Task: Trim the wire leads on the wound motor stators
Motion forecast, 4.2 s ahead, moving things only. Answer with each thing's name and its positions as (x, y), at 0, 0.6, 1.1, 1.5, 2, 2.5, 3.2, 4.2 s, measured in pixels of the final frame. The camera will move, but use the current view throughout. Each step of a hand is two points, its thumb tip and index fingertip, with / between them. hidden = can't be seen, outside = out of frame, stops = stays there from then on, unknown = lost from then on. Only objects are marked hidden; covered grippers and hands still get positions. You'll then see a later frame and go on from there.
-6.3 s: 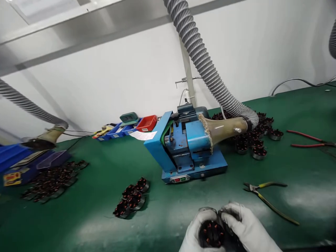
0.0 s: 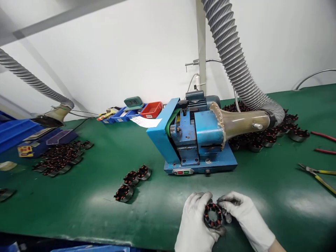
copper-wound motor stator: (213, 216) (216, 216) (216, 217) (214, 217) (215, 219) (219, 220) (223, 221) (209, 215)
left hand: (216, 229)/(210, 196) (217, 228)/(215, 203) (214, 236)/(210, 200) (216, 228)/(213, 200) outside/(213, 192) (218, 227)/(226, 211) (220, 218)/(227, 221) (216, 229)/(212, 199)
right hand: (217, 202)/(220, 204) (220, 225)/(213, 223) (235, 200)/(233, 205) (226, 212)/(217, 210) (238, 223)/(223, 202) (228, 215)/(224, 223) (237, 210)/(233, 207) (231, 212)/(220, 208)

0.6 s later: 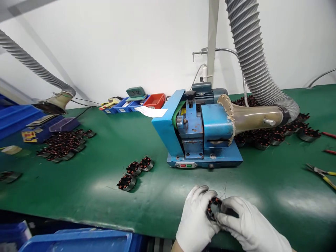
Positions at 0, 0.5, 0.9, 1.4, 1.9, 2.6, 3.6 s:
copper-wound motor stator: (215, 209) (215, 210) (214, 210) (215, 212) (218, 212) (222, 214) (208, 208)
left hand: (218, 221)/(219, 197) (216, 228)/(213, 194) (217, 221)/(216, 195) (239, 249)/(218, 187) (220, 220)/(229, 206) (222, 212)/(230, 215) (217, 222)/(215, 194)
right hand: (224, 219)/(216, 216) (238, 196)/(236, 200) (229, 206)/(219, 204) (241, 218)/(227, 197) (231, 210)/(226, 217) (240, 205)/(236, 203) (234, 206)/(223, 203)

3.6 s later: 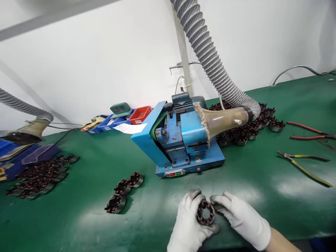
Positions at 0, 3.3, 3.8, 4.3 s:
yellow-handled cutters: (299, 162) hidden hidden (238, 224)
copper-wound motor stator: (206, 213) (219, 211) stops
left hand: (210, 225)/(204, 196) (214, 213)/(220, 214) (212, 217)/(220, 215) (212, 218)/(220, 217)

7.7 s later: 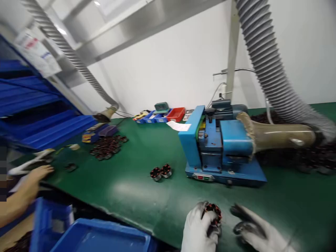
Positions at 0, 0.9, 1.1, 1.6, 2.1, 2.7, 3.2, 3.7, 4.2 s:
copper-wound motor stator: (213, 215) (235, 230) (237, 230) (235, 229) (235, 228) (234, 228) (233, 229) (245, 234) (243, 232)
left hand: (208, 233)/(215, 214) outside/(225, 203) outside/(233, 211) (240, 251)/(224, 209) outside/(237, 221) (245, 250)/(237, 214) (240, 246)/(238, 221) outside/(244, 205) outside/(244, 207)
right hand: (239, 232)/(232, 208) (282, 216)/(264, 199) (249, 239)/(238, 211) (241, 220)/(239, 220) (279, 208)/(278, 207) (263, 222)/(256, 217) (274, 243)/(261, 239) (253, 247)/(232, 212) (253, 246)/(233, 225)

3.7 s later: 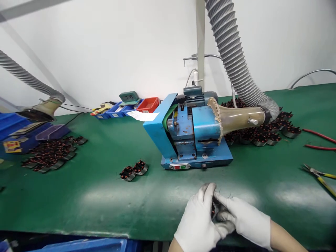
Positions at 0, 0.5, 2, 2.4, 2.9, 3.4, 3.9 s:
copper-wound motor stator: (215, 209) (214, 210) (217, 207) (210, 208) (210, 211) (210, 225) (208, 217)
left hand: (225, 225)/(215, 184) (226, 234)/(215, 186) (210, 213)/(219, 211) (211, 217)/(211, 197) (213, 214)/(209, 195) (219, 241)/(224, 231) (219, 243)/(214, 209)
right hand: (222, 216)/(206, 192) (222, 216)/(206, 203) (236, 204)/(229, 203) (226, 205)/(218, 208) (240, 209)/(225, 212) (231, 209)/(225, 211) (228, 215)/(227, 225)

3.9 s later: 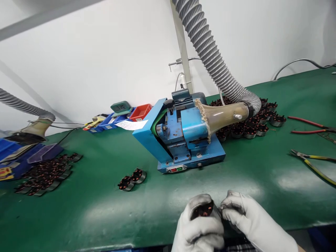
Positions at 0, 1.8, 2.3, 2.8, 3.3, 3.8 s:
yellow-handled cutters: (311, 161) hidden hidden (240, 225) (236, 223) (236, 220)
copper-wound motor stator: (205, 213) (215, 203) stops
left hand: (217, 237)/(209, 204) (214, 212)/(220, 210) (216, 211)/(220, 210) (213, 216)/(220, 212) (213, 217)/(220, 214) (214, 215)/(220, 211)

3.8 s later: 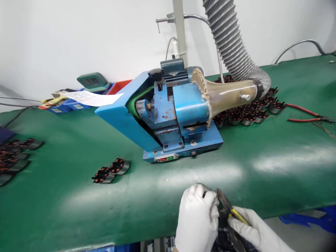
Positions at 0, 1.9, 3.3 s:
yellow-handled cutters: (234, 213) (316, 147) (316, 147)
copper-wound motor stator: (104, 176) (104, 176) (203, 195)
left hand: (208, 206)/(215, 202) (239, 190)/(234, 189) (198, 208)/(199, 187)
right hand: (228, 216)/(224, 208) (228, 153)/(226, 140) unknown

